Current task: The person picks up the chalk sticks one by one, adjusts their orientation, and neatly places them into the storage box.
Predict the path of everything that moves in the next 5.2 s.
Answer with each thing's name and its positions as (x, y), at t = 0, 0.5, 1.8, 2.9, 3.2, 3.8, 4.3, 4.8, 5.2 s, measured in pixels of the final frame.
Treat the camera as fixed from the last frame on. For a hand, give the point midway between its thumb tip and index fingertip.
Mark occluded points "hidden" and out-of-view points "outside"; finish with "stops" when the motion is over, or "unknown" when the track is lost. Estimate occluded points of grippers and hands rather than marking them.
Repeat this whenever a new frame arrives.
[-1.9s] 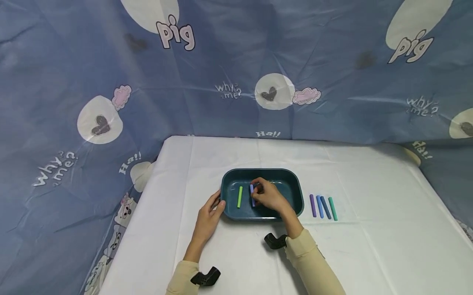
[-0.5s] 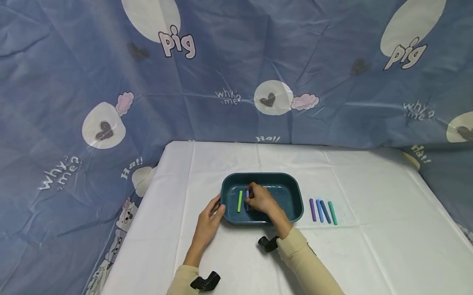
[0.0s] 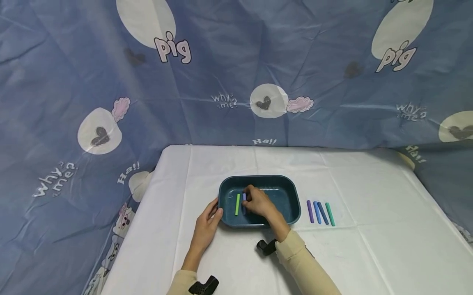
right hand: (238, 197) (238, 197) (250, 190) (265, 187) (269, 186) (271, 187) (275, 186) (284, 185) (289, 184)

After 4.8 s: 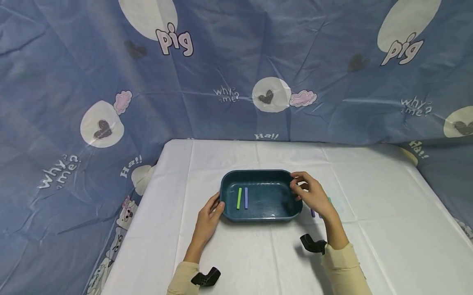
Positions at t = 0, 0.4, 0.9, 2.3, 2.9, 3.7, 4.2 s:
right hand: (286, 180) (291, 179) (303, 179) (325, 190) (325, 199) (325, 200) (326, 193)

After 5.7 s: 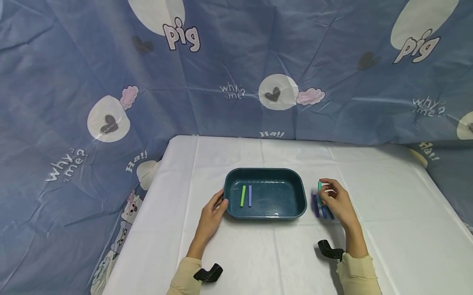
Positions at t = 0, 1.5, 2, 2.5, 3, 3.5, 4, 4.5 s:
teal green chalk stick: (320, 194) (306, 188) (302, 187) (289, 186) (281, 185) (270, 187) (263, 189) (260, 190)
right hand: (315, 186) (301, 180) (297, 179) (284, 179) (276, 178) (264, 178) (257, 181) (254, 184)

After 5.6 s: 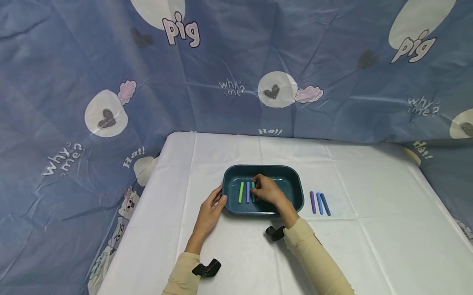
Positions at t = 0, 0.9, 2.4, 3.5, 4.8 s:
right hand: (247, 186) (247, 187) (263, 177) (275, 174) (293, 173)

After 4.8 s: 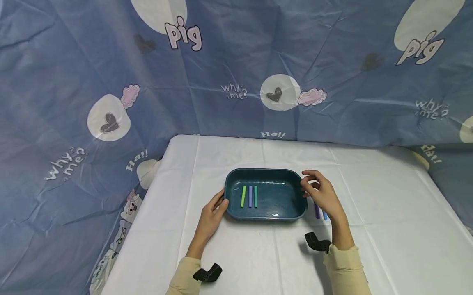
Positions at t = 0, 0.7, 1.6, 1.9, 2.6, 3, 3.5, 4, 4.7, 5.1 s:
dark blue chalk stick: (330, 210) (330, 210) (330, 210) (330, 209) (331, 203) (328, 196) (322, 193) (318, 190) (306, 188) (298, 187)
right hand: (296, 177) (313, 182) (324, 197) (321, 202) (325, 195) (323, 189) (317, 185) (312, 183) (300, 180) (292, 179)

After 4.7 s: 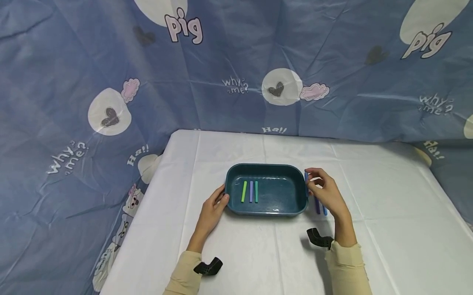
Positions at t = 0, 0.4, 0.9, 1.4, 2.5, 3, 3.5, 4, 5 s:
dark blue chalk stick: (307, 184) (299, 183) (289, 184) (286, 183) (268, 188) (263, 191) stops
right hand: (301, 176) (293, 175) (282, 177) (279, 176) (261, 181) (256, 185) (256, 184) (256, 184) (289, 168)

